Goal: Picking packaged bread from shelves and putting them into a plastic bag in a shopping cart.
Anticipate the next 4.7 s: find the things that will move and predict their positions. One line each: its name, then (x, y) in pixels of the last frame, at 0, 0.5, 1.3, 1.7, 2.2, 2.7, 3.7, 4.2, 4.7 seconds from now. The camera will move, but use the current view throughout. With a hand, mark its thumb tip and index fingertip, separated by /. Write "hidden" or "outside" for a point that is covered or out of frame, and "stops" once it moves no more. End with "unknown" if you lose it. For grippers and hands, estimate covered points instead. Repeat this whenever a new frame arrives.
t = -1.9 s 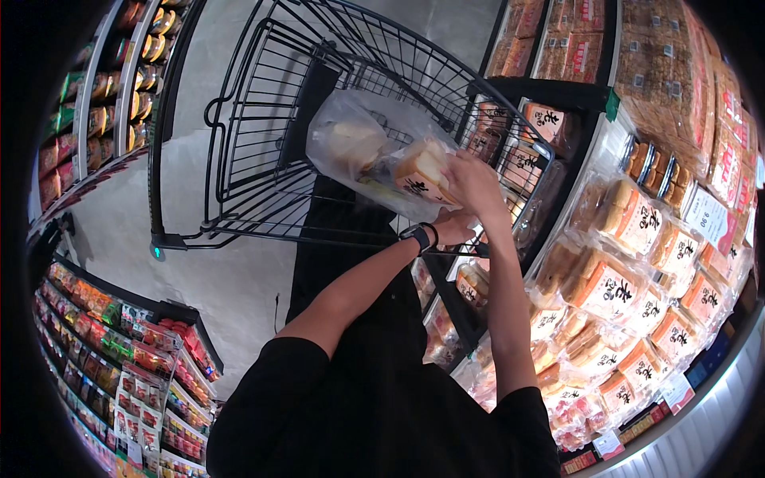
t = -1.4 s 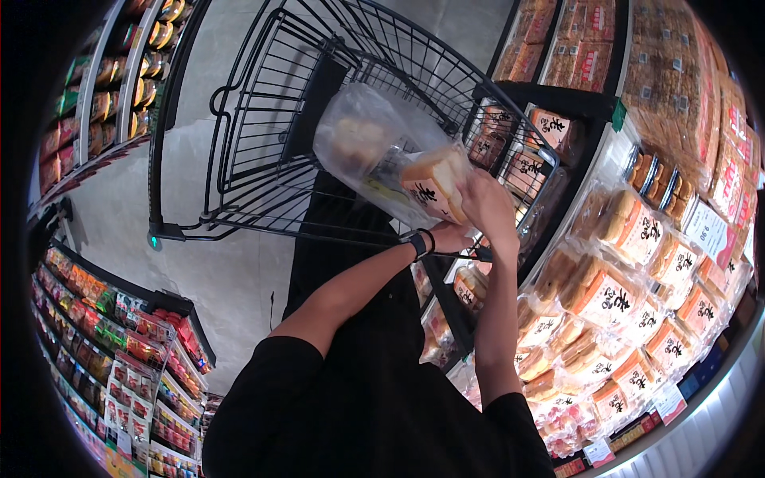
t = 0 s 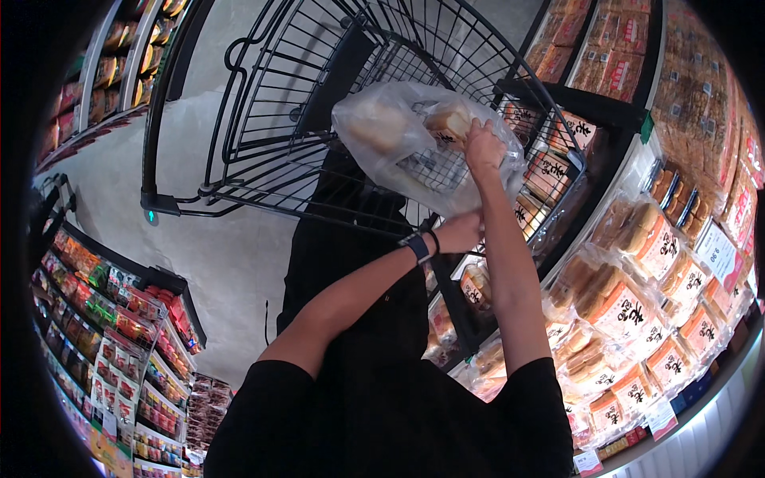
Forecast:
clear plastic bag: (421, 146) (419, 139) (417, 123) stops
packaged bread with orange and white label: (612, 305) (612, 305) (612, 305) (612, 305) (612, 305) (612, 305) (618, 308) (562, 302) (492, 252)
left hand: (486, 235)/(492, 220) (403, 129)/(394, 102) (455, 203)/(462, 199) (506, 313)/(508, 306) (498, 349)/(498, 347) (508, 340)/(510, 338) (520, 312)/(523, 311) (537, 266)/(548, 255) (457, 187)/(476, 196)
right hand: (468, 134)/(476, 126) (453, 145)/(466, 130) (509, 300)/(515, 293) (530, 374)/(535, 369) (512, 374)/(515, 372) (585, 355)/(596, 353) (637, 342)/(638, 338) (603, 374)/(605, 374) (541, 311)/(555, 293)

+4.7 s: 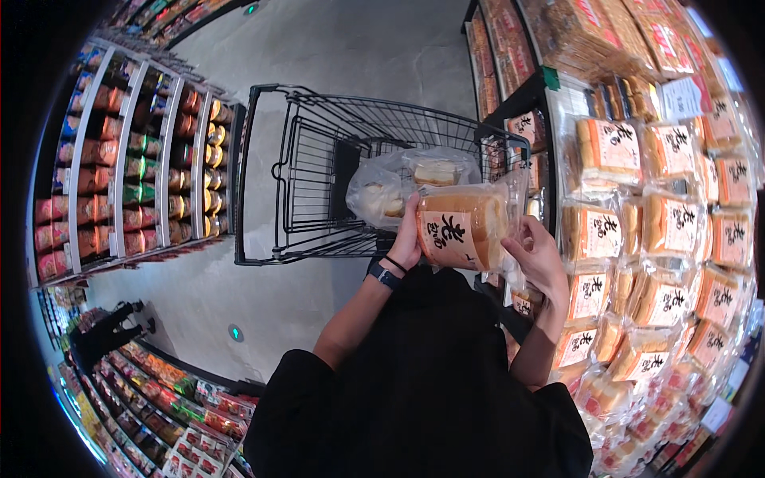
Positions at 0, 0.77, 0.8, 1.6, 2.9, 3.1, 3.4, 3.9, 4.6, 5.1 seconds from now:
packaged bread with orange and white label: (464, 227) (438, 196) (433, 196) (387, 179) (384, 211) stops
left hand: (414, 194)/(440, 200) (379, 188)/(377, 182) (375, 183)/(378, 180) (341, 175)/(356, 168) (368, 173)/(366, 158) (423, 194)/(427, 185) (467, 248)/(474, 245) (476, 244)/(484, 243) (460, 206)/(468, 205) (489, 203)/(497, 203)
right hand: (505, 239)/(516, 224) (468, 193)/(470, 210) (465, 190)/(465, 207) (398, 166)/(393, 174) (454, 232)/(457, 225) (486, 243)/(486, 233) (538, 245)/(540, 233) (634, 154)/(646, 150) (630, 148)/(641, 157) (622, 141)/(632, 150)

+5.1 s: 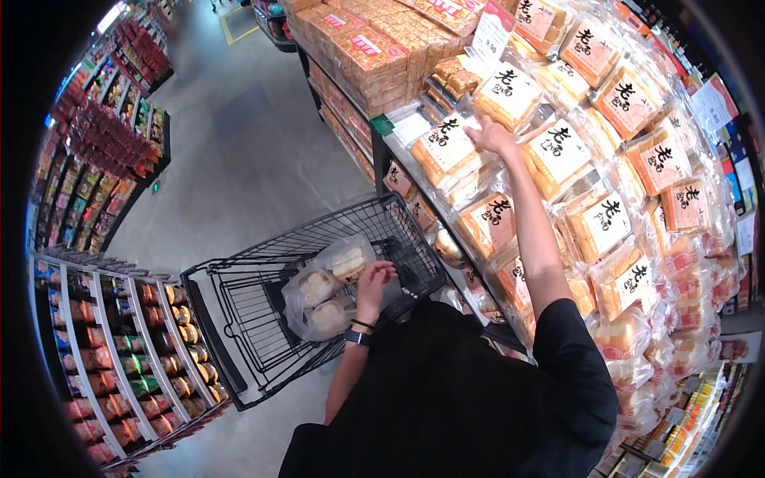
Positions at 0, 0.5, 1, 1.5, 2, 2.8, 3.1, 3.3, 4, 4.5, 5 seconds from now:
packaged bread with orange and white label: (624, 282) (624, 282) (624, 282) (624, 282) (624, 282) (624, 282) (624, 282) (624, 282) (622, 277) (636, 295) (544, 290)
left hand: (384, 269)/(391, 263) (421, 249)/(428, 244) (417, 248)/(425, 242) (418, 243)/(427, 238) (417, 247)/(425, 243) (468, 271)/(475, 271) (487, 278)/(493, 279) (486, 278)/(493, 280) (477, 274)/(484, 276) (455, 274)/(463, 275) (465, 263)/(486, 263)
right hand: (463, 128)/(483, 124) (474, 118)/(479, 123) (476, 113)/(476, 122) (474, 111)/(473, 121) (548, 122)/(543, 118) (655, 260)/(656, 253) (660, 245)/(669, 243) (647, 243)/(652, 242) (654, 241)/(656, 243) (670, 288)/(672, 291) (642, 280)/(641, 281)

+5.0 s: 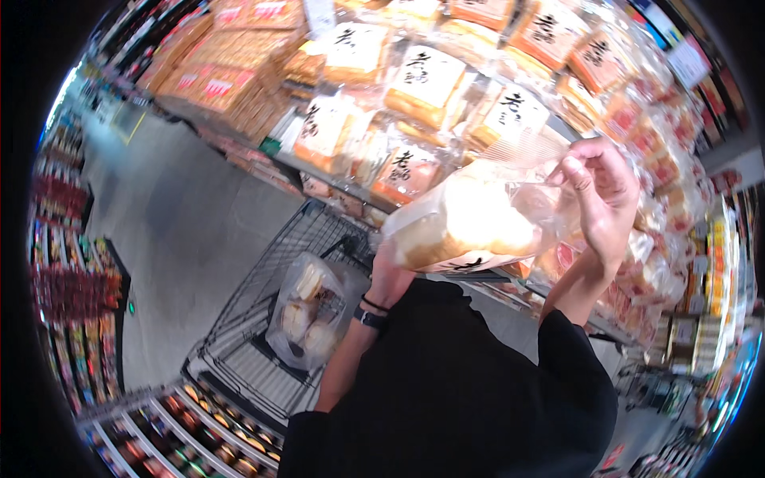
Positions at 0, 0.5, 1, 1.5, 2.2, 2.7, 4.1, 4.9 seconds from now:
clear plastic bag: (308, 311) (308, 311) (308, 311) (314, 315) (312, 315) (303, 309) (329, 305) (329, 305)
packaged bread with orange and white label: (469, 222) (363, 257) (322, 267) (280, 305) (329, 307) (319, 304) hidden hidden
left hand: (390, 233)/(413, 221) (344, 278)/(360, 256) (334, 299)/(343, 287) (367, 277)/(375, 276) (384, 284)/(380, 274) (357, 299)/(364, 294) (435, 274)/(441, 270) (424, 270)/(431, 265)
right hand: (565, 159)/(565, 162) (361, 241)/(336, 202) (339, 238)/(339, 230) (287, 285)/(289, 276) (338, 306)/(332, 298) (334, 293)/(326, 284) (512, 142)/(539, 133) (519, 144)/(524, 147)

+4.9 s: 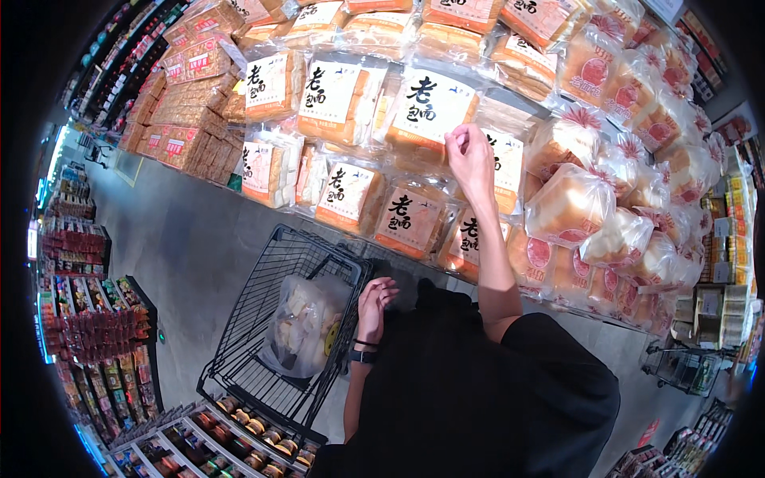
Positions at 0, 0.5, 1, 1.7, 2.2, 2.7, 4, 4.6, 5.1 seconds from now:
packaged bread with orange and white label: (432, 110) (432, 110) (432, 110) (432, 110) (432, 110) (432, 110) (429, 129) (379, 226) (344, 340)
left hand: (379, 285)/(388, 278) (374, 284)/(384, 276) (384, 282)/(394, 276) (388, 282)/(398, 276) (393, 273)/(404, 268) (377, 280)/(387, 273) (376, 286)/(385, 278) (360, 279)/(379, 264) (310, 348)/(317, 320)
right hand: (449, 135)/(459, 136) (468, 103)/(491, 83) (472, 121)/(495, 100) (493, 178)/(521, 158) (490, 171)/(500, 149) (486, 103)/(493, 100) (484, 81)/(482, 90) (455, 175)/(451, 175) (367, 352)/(327, 308)

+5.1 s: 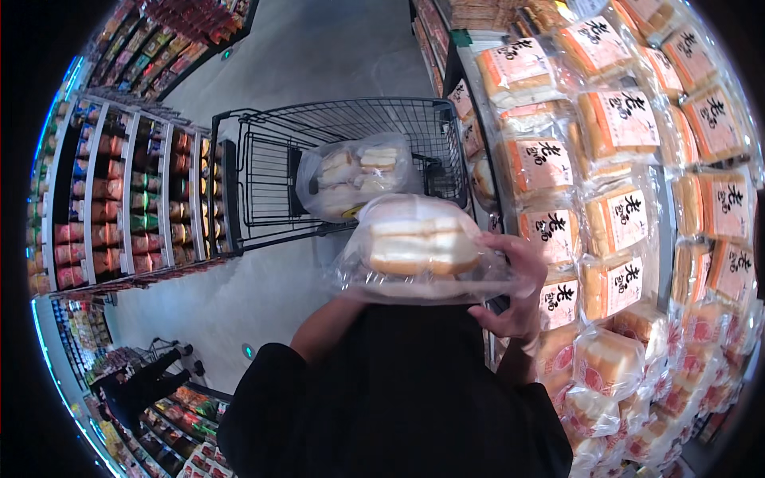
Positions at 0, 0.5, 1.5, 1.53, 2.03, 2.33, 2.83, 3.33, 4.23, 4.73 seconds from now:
clear plastic bag: (355, 176) (355, 176) (345, 178) (342, 176) (335, 174) (335, 171) (351, 173) (346, 172) (342, 157) (355, 165)
packaged bread with orange and white label: (421, 249) (374, 209) (324, 159) (321, 161) (305, 179) (313, 177) (308, 168) (300, 169) (321, 169) (321, 169)
left hand: (372, 213)/(406, 202) (347, 194)/(371, 191) (308, 181)/(307, 173) (302, 180)/(304, 171) (273, 188)/(284, 180) (283, 181)/(286, 176) (297, 187)/(294, 184) (288, 190)/(287, 187) (311, 173)/(297, 162) (414, 181)/(423, 180)
right hand: (470, 299)/(505, 237) (392, 228)/(393, 204) (340, 151)/(343, 148) (338, 153)/(339, 149) (308, 172)/(313, 167) (319, 171)/(320, 158) (321, 167)/(314, 151) (312, 168)/(306, 167) (374, 189)/(374, 177) (606, 160)/(609, 166)

